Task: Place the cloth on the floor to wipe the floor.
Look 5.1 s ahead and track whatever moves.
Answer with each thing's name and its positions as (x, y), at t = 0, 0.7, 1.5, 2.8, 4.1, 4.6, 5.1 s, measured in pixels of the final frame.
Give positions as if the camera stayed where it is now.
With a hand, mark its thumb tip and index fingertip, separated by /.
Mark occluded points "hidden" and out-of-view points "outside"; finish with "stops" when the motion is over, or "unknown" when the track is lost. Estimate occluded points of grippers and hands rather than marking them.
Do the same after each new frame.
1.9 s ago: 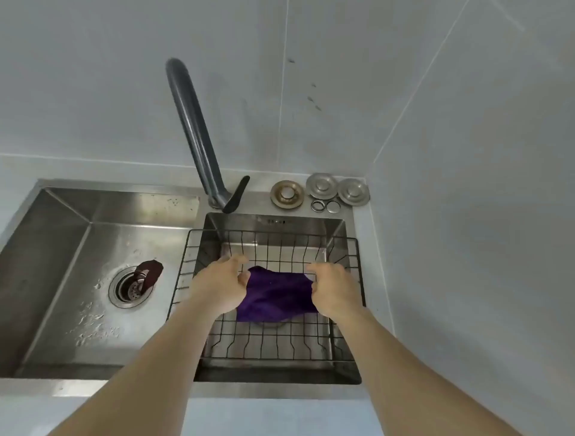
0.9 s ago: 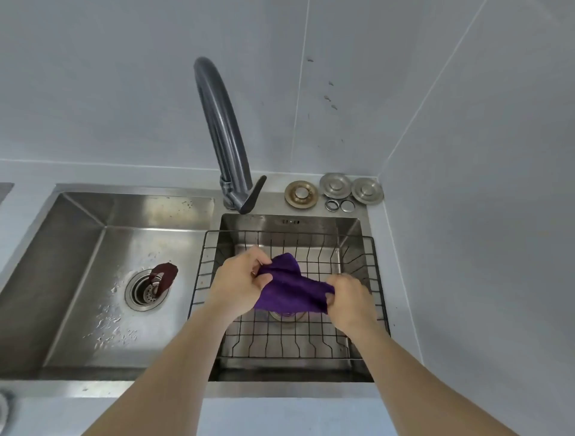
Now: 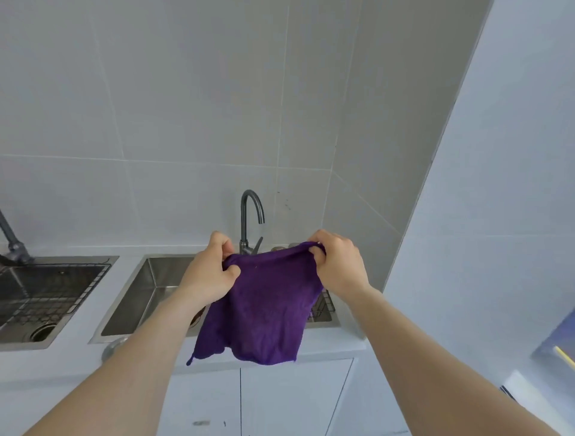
purple cloth: (265, 303) (372, 430) outside outside outside outside outside
left hand: (232, 268)/(230, 255) (315, 402)/(316, 399) outside outside outside stops
right hand: (316, 247)/(308, 246) (413, 353)/(402, 353) outside outside outside outside outside

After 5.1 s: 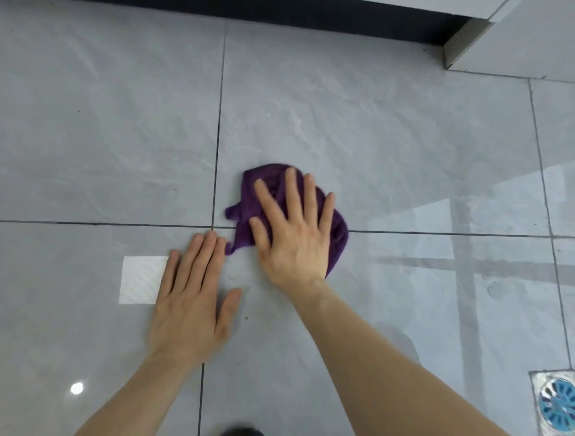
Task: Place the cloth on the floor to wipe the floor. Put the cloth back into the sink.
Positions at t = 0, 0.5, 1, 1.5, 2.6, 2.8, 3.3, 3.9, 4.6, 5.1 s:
purple cloth: (287, 216) (269, 321) (371, 264) (290, 334) (329, 255) (358, 211) (324, 308) (318, 330) (309, 377) (514, 362)
left hand: (233, 285)/(216, 240) (241, 294)/(217, 241) (241, 291)/(216, 241) (229, 284)/(217, 239) (242, 266)/(227, 219) (232, 285)/(215, 239) (235, 288)/(217, 239) (302, 361)/(311, 298) (279, 387)/(288, 362) (368, 346)/(420, 285)
right hand: (258, 218)/(264, 184) (237, 342)/(233, 307) (349, 259)/(361, 228) (268, 348)/(256, 326) (299, 258)/(296, 230) (332, 204)/(332, 182) (297, 307)/(294, 278) (331, 363)/(330, 309) (362, 378)/(337, 359) outside

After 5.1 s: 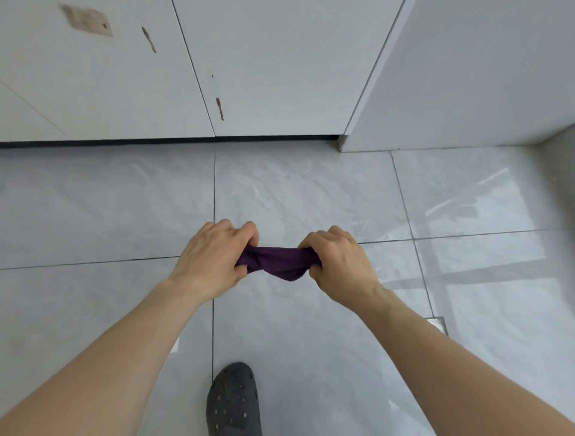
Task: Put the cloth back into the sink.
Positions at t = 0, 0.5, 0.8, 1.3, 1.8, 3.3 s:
purple cloth: (279, 262) hidden hidden hidden hidden outside

